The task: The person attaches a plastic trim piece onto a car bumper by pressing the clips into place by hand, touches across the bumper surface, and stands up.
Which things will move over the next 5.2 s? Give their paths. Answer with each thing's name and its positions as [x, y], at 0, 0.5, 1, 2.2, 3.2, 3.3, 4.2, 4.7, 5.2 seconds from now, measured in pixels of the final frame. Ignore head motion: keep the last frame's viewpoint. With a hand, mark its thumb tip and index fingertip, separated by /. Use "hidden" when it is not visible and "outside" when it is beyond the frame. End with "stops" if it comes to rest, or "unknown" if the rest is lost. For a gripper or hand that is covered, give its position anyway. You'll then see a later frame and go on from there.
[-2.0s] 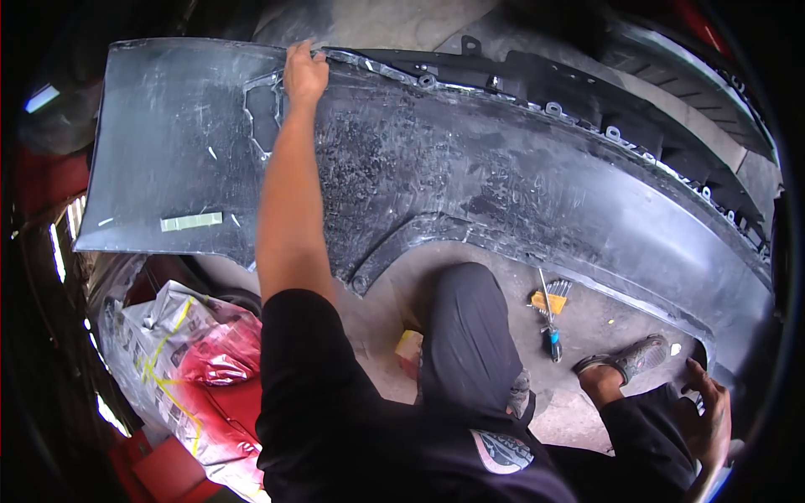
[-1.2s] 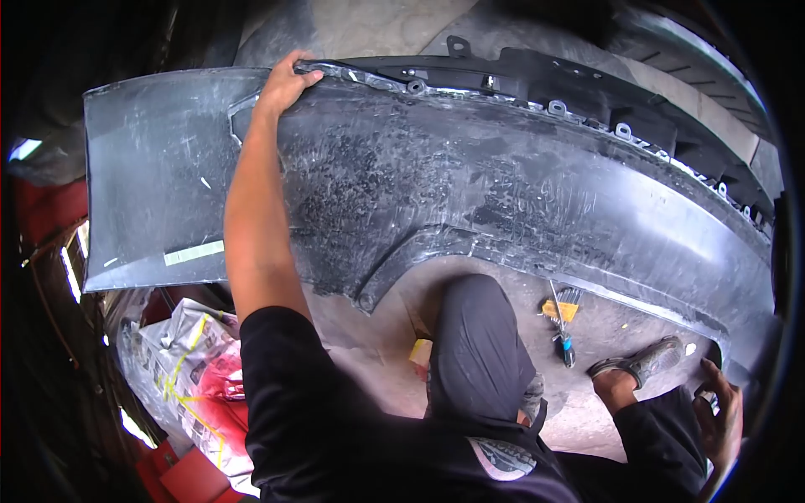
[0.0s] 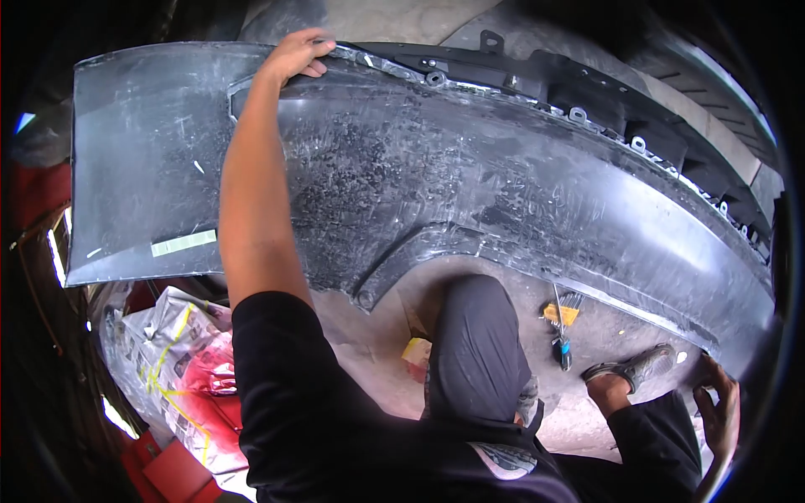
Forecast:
grey car bumper: [478, 174] [479, 175] [481, 176] [489, 167] [525, 153] stops
black plastic trim piece: [604, 98] [604, 99] [604, 100] [611, 92] [599, 70] stops
left hand: [337, 44]/[334, 40] [348, 56]/[345, 44] [363, 69]/[366, 57] [376, 68]/[366, 37] [441, 119]/[391, 84] [440, 119]/[392, 83] [447, 134]/[414, 93] [561, 250]/[557, 216] [542, 245]/[555, 203]
right hand: [701, 398]/[709, 360] [701, 395]/[710, 358] [701, 400]/[712, 362] [706, 391]/[716, 350] [709, 367]/[714, 336] [707, 369]/[714, 338] [705, 384]/[715, 351] [657, 461]/[675, 428] [618, 500]/[627, 480]

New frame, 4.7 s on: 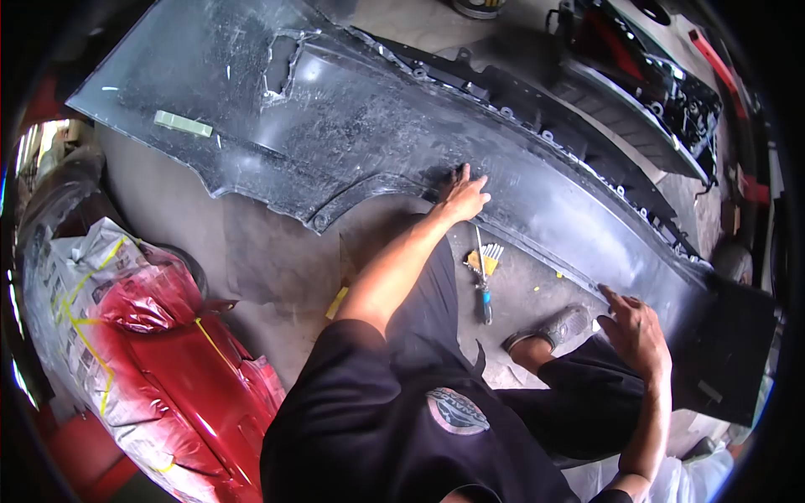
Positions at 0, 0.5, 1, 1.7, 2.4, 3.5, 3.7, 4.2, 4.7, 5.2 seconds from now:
black plastic trim piece: [535, 107] [535, 107] [535, 107] [535, 107] [535, 107] [535, 107] [535, 107] [535, 107] [535, 107] [546, 122]
right hand: [604, 322]/[606, 286] [583, 383]/[583, 351] [580, 401]/[576, 380] [579, 411]/[580, 382] [579, 424]/[574, 400] [571, 430]/[575, 418] [572, 432]/[569, 408] [577, 430]/[578, 411] [646, 238]/[642, 234] [634, 205]/[635, 204]

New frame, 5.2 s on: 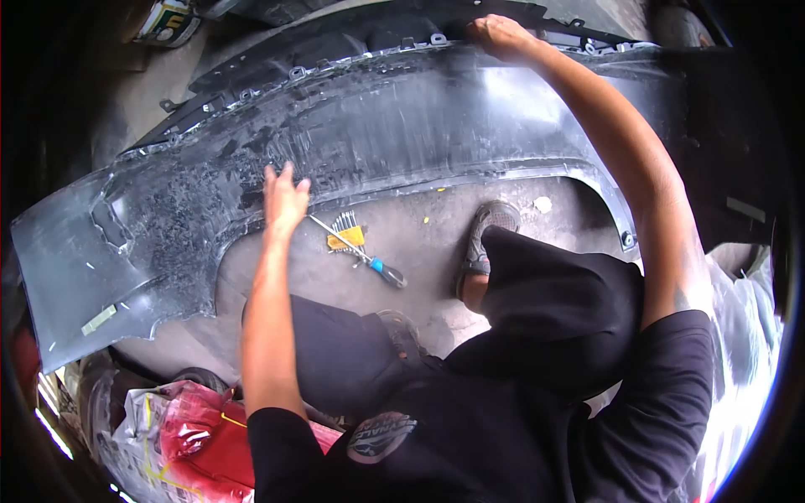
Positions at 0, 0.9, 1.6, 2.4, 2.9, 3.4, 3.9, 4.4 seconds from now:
black plastic trim piece: [333, 40] [357, 46] [320, 32] stops
left hand: [305, 181]/[288, 162] [462, 111]/[455, 71] [411, 156]/[411, 120] [323, 173]/[302, 137] [322, 173]/[301, 137] [332, 165]/[311, 137] [331, 163]/[319, 139] [330, 164]/[317, 140]
right hand: [476, 38]/[479, 35] [478, 46]/[479, 39] [507, 146]/[493, 123] [413, 470]/[359, 440] [432, 420]/[402, 390] [439, 436]/[410, 405] stops

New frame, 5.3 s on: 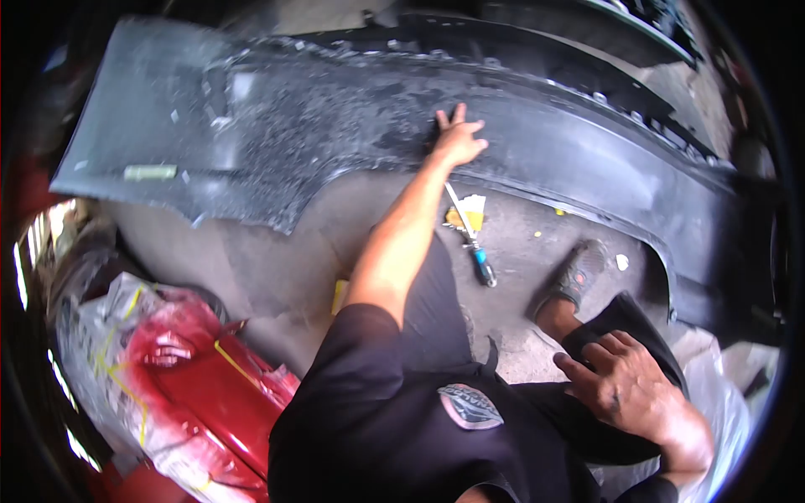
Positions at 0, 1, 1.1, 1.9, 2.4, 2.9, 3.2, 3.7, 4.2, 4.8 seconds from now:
right hand: [577, 390]/[565, 359] [583, 384]/[580, 363] [582, 383]/[582, 365] [584, 383]/[583, 364] [586, 386]/[581, 362] [589, 383]/[579, 359] [586, 385]/[572, 356] stops

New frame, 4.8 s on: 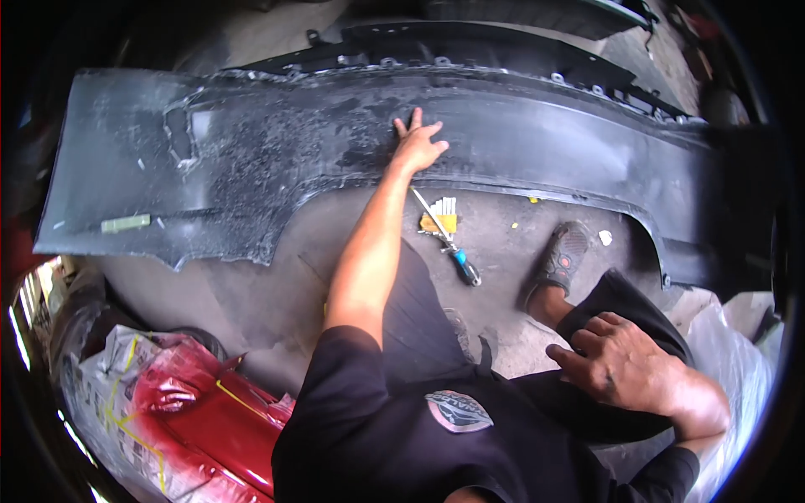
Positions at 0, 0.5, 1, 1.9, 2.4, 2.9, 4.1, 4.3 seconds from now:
right hand: [575, 375]/[560, 350] [579, 368]/[576, 354] [578, 368]/[576, 356] [581, 369]/[575, 354] [583, 370]/[574, 354] [580, 372]/[573, 354] [583, 375]/[570, 353] [575, 378]/[567, 358]

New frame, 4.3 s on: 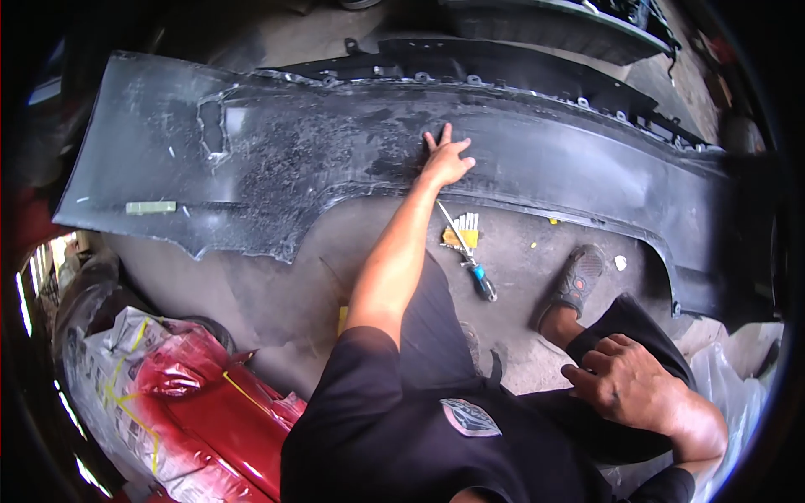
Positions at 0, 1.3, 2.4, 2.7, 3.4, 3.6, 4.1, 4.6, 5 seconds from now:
right hand: [580, 393]/[575, 374] [579, 394]/[573, 374] [584, 388]/[592, 382] stops

